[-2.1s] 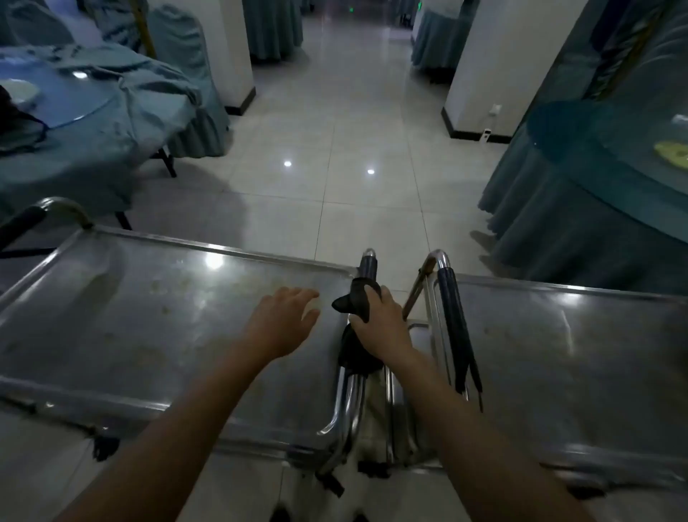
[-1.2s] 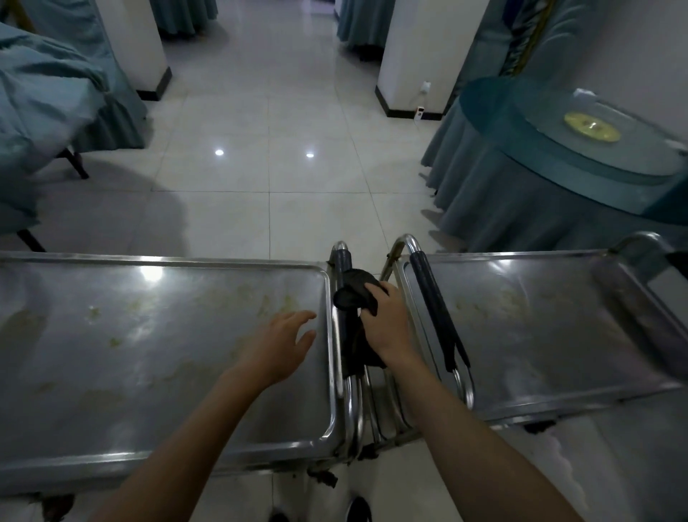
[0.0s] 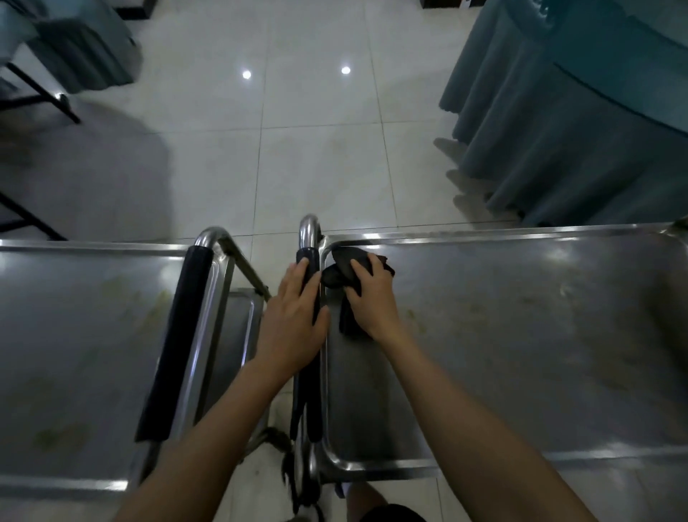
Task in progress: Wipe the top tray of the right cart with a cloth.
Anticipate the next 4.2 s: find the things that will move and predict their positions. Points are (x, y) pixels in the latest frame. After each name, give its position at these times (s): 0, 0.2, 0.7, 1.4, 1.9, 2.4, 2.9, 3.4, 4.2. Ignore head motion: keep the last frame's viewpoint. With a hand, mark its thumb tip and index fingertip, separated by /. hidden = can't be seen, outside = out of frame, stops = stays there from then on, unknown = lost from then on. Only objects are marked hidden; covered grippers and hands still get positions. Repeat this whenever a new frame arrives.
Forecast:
black cloth: (355, 283) (353, 286) (353, 288) (356, 271) (430, 267) (495, 267) (479, 306) (416, 324) (351, 357)
left hand: (326, 305)/(316, 270) (323, 302)/(315, 269) (321, 294)/(316, 258) (326, 297)/(319, 257) (398, 294)/(394, 261) (437, 295)/(434, 264) (400, 310)/(398, 278) (333, 325)/(335, 293) (316, 334)/(315, 301)
right hand: (349, 287)/(355, 260) (341, 293)/(349, 268) (337, 291)/(346, 262) (342, 274)/(347, 249) (419, 268)/(426, 245) (485, 265)/(493, 243) (466, 305)/(475, 281) (401, 324)/(409, 298) (331, 365)/(338, 332)

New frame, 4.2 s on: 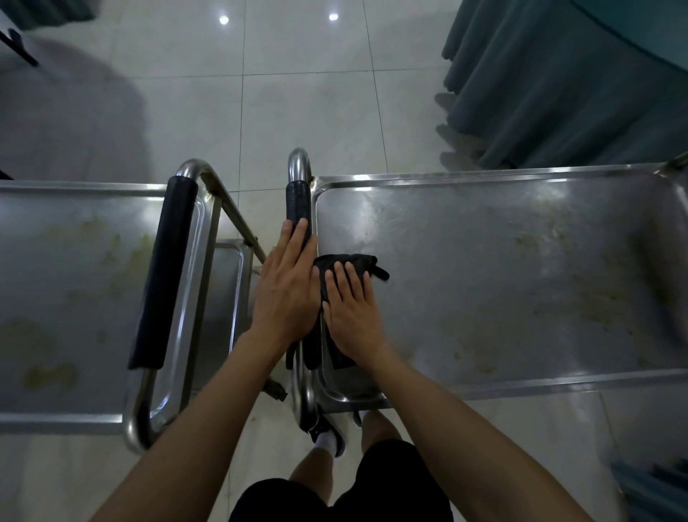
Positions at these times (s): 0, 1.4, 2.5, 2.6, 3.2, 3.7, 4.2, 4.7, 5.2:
black cloth: (346, 296) (515, 315) (368, 354) (356, 357) (410, 358) (522, 352) (570, 349) (544, 313) (517, 255)
left hand: (311, 265)/(310, 233) (450, 325)/(441, 298) (342, 396)/(346, 364) (330, 394)/(332, 361) (364, 384)/(366, 353) (478, 376)/(475, 345) (545, 367)/(536, 339) (517, 330)/(506, 306) (485, 286)/(471, 272)
right hand: (325, 304)/(332, 272) (503, 315)/(512, 287) (351, 365)/(352, 327) (336, 372)/(337, 333) (397, 368)/(401, 332) (508, 357)/(514, 324) (557, 356)/(561, 322) (531, 319)/(535, 286) (504, 258)/(506, 231)

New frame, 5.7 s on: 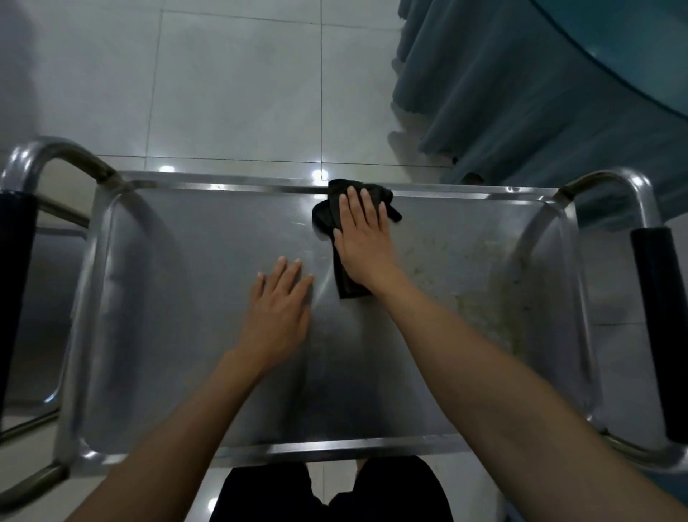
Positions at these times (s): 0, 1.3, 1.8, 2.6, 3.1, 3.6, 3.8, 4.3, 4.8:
black cloth: (355, 226) (539, 235) (540, 283) (430, 306) (366, 324) (409, 363) (442, 372) (516, 378) (558, 379)
left hand: (304, 307)/(306, 278) (451, 282)/(448, 252) (449, 308)/(446, 276) (339, 349)/(339, 315) (307, 364)/(305, 325) (352, 375)/(353, 337) (386, 379)/(385, 345) (432, 392)/(435, 357) (479, 386)/(482, 346)
right hand: (338, 230)/(348, 196) (527, 233)/(544, 208) (526, 280)/(541, 252) (414, 308)/(425, 275) (347, 329)/(358, 293) (395, 370)/(406, 331) (429, 378)/(441, 340) (500, 381)/(516, 346) (541, 381)/(560, 348)

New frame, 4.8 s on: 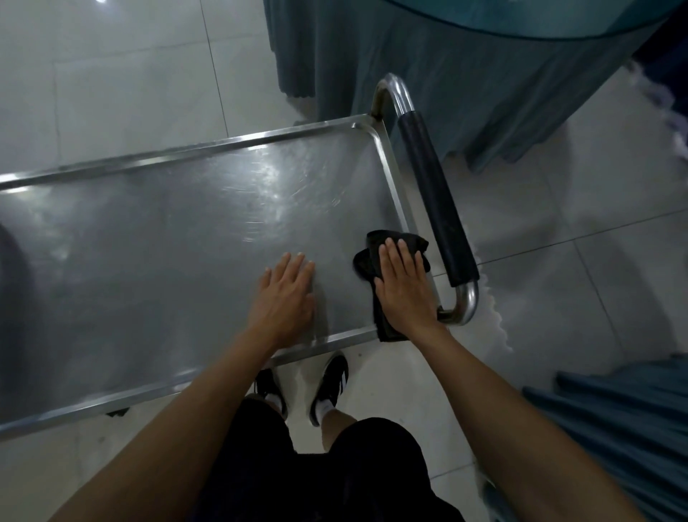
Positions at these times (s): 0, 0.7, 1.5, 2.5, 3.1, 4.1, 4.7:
black cloth: (392, 274) (369, 202) (337, 146) (366, 273) (337, 297) (304, 192) (278, 155)
left hand: (310, 293)/(309, 259) (294, 233)/(283, 203) (290, 233)/(282, 204) (296, 280)/(285, 244) (276, 309)/(276, 273) (217, 273)/(221, 246) (216, 255)/(219, 240)
right hand: (378, 280)/(388, 247) (356, 205)/(364, 175) (325, 150)/(329, 121) (351, 280)/(358, 246) (323, 306)/(330, 270) (289, 194)/(299, 166) (262, 160)/(265, 127)

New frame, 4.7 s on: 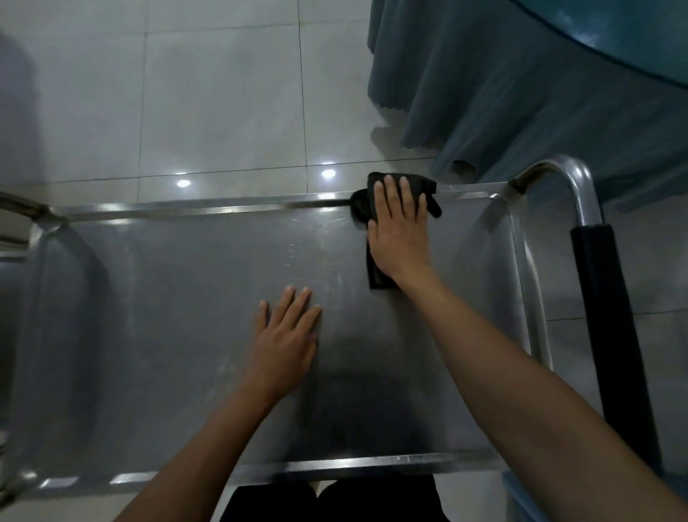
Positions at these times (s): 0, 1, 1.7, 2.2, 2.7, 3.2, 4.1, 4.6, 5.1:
black cloth: (393, 220) (359, 356) (324, 409) (309, 364) (306, 278) (282, 227) (252, 351) (236, 413) (220, 373)
left hand: (311, 334)/(314, 310) (271, 415)/(280, 377) (244, 446)/(255, 409) (225, 419)/(236, 387) (218, 369)/(229, 340) (210, 350)/(222, 321) (166, 428)/(178, 388) (144, 446)/(160, 411) (146, 416)/(159, 386)
right hand: (374, 222)/(384, 184) (340, 360)/(354, 323) (303, 410)/(321, 375) (291, 366)/(305, 331) (287, 282)/(300, 246) (263, 233)/(271, 196) (233, 357)/(245, 319) (217, 415)/(233, 379) (203, 377)/(214, 339)

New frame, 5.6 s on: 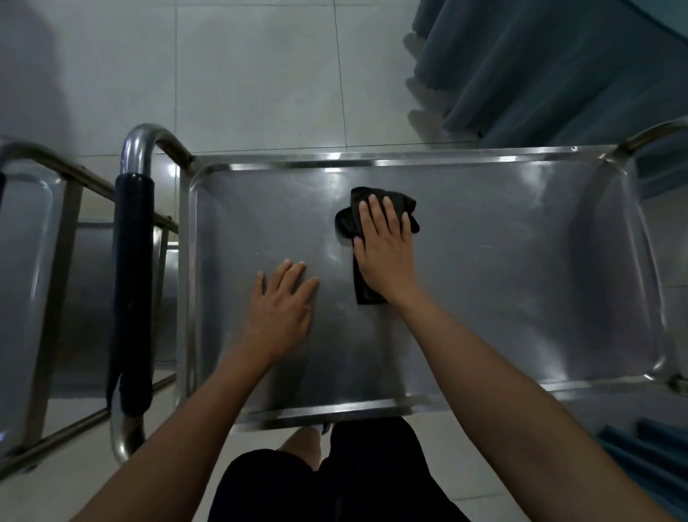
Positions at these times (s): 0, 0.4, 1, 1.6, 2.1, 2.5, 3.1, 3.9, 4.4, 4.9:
black cloth: (376, 235) (367, 188) (335, 211) (340, 308) (326, 352) (309, 333) (301, 243) (270, 198) (267, 265) (277, 341)
left hand: (306, 309)/(310, 280) (301, 281)/(300, 254) (290, 299)/(292, 268) (278, 350)/(282, 312) (261, 369)/(262, 335) (248, 346)/(248, 304) (188, 255)/(187, 217) (188, 248)/(166, 196) (181, 264)/(177, 220) (148, 298)/(142, 243)
right hand: (360, 240)/(368, 205) (352, 192)/(360, 157) (319, 220)/(322, 184) (323, 314)/(332, 277) (308, 355)/(320, 319) (291, 333)/(303, 297) (281, 246)/(290, 212) (252, 204)/(253, 169) (248, 272)/(254, 235) (260, 344)/(271, 307)

